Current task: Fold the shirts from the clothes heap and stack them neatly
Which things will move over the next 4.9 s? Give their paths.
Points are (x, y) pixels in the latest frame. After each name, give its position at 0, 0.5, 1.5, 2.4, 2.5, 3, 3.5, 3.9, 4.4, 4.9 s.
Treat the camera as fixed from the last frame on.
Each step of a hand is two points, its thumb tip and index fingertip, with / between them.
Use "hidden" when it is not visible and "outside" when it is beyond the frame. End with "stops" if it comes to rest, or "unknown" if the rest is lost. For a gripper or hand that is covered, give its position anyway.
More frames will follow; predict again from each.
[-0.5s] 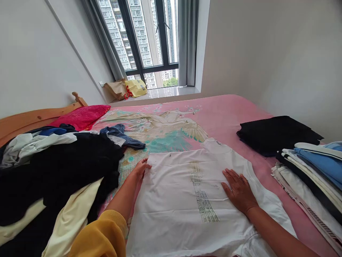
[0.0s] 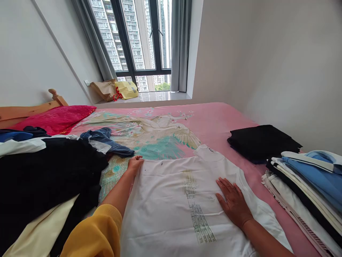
left hand: (145, 160)/(143, 157) (142, 161)/(141, 160) (141, 162)/(140, 160) (141, 157)/(140, 156) (155, 161)/(154, 157) (146, 179)/(144, 169) (172, 200)/(168, 185) (171, 212)/(168, 193) (162, 253)/(159, 226) outside
right hand: (218, 195)/(216, 182) (218, 193)/(216, 181) (192, 152)/(195, 150) (201, 174)/(202, 164) unknown

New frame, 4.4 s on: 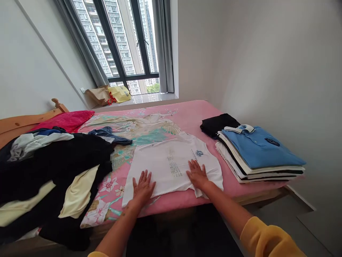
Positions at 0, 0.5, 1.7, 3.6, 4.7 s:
white printed T-shirt: (174, 166) (174, 166) (174, 165) (172, 157) (173, 177)
left hand: (153, 182)/(151, 173) (133, 204)/(131, 193) (125, 208)/(130, 201) (132, 171)/(132, 177) (126, 201)/(122, 200)
right hand: (189, 171)/(190, 161) (210, 186)/(209, 176) (226, 198)/(217, 190) (208, 155)/(209, 157) (230, 188)/(224, 177)

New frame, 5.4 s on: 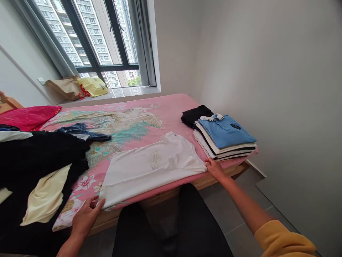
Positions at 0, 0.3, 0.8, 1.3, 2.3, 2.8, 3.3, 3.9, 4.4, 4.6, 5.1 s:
left hand: (102, 198)/(98, 197) (117, 199)/(122, 192) (149, 193)/(146, 182) (134, 191)/(136, 182) (120, 195)/(118, 185) (148, 183)/(151, 176) (187, 171)/(188, 162) (180, 170)/(180, 161) (177, 167)/(175, 158) (170, 165)/(169, 157) (120, 156)/(123, 152)
right hand: (207, 163)/(204, 162) (196, 169)/(191, 166) (174, 189)/(171, 177) (168, 184)/(166, 172) (182, 180)/(182, 168) (207, 171)/(205, 165) (208, 167)/(208, 169) (183, 165)/(179, 161) (175, 161)/(178, 152) (176, 161)/(178, 152) (171, 144)/(167, 141)

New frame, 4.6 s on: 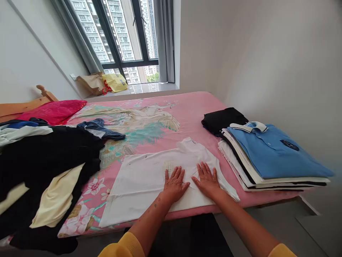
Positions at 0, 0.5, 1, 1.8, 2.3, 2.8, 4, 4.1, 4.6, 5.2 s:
white printed T-shirt: (169, 183) (169, 183) (168, 184) (165, 191) (166, 194) (168, 192) (163, 190) (163, 190) (171, 188) (170, 186)
left hand: (188, 183)/(186, 170) (132, 159)/(135, 155) (127, 158)/(130, 159) (114, 182)/(120, 183) (114, 187)/(118, 186) (114, 192)/(120, 188) (184, 191)/(181, 176) (181, 192)/(177, 179) (211, 176)/(212, 167) (208, 175)/(212, 167)
right hand: (194, 177)/(198, 165) (189, 154)/(185, 149) (188, 147)/(185, 145) (208, 169)/(203, 168) (209, 172)/(206, 172) (214, 178)/(209, 175) (221, 184)/(214, 180) (222, 183)/(216, 178) (219, 173)/(214, 170) (201, 168)/(195, 161)

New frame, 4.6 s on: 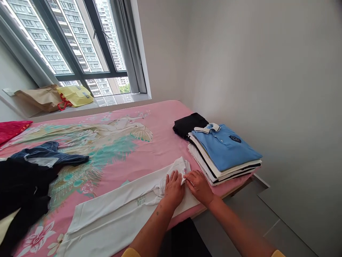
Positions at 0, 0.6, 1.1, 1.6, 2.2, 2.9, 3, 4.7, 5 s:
left hand: (183, 184)/(184, 174) (179, 183)/(183, 174) (186, 189)/(187, 177) (174, 169)/(178, 168) (174, 170)/(177, 167) (184, 177)/(182, 164) (183, 175)/(184, 167) unknown
right hand: (188, 179)/(184, 177) (175, 178)/(169, 172) (177, 180)/(175, 165) (180, 174)/(177, 165) (186, 160)/(183, 158) (178, 166)/(176, 162) (180, 166)/(180, 161) (212, 201)/(209, 195) (211, 198)/(207, 195)

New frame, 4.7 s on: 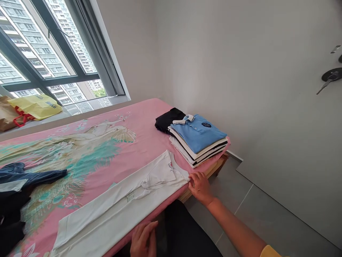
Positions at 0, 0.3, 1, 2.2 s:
white printed T-shirt: (131, 205) (132, 202) (134, 199) (127, 212)
right hand: (192, 181)/(189, 178) (191, 180)/(188, 178) (189, 177)/(188, 176) (168, 182)/(165, 179)

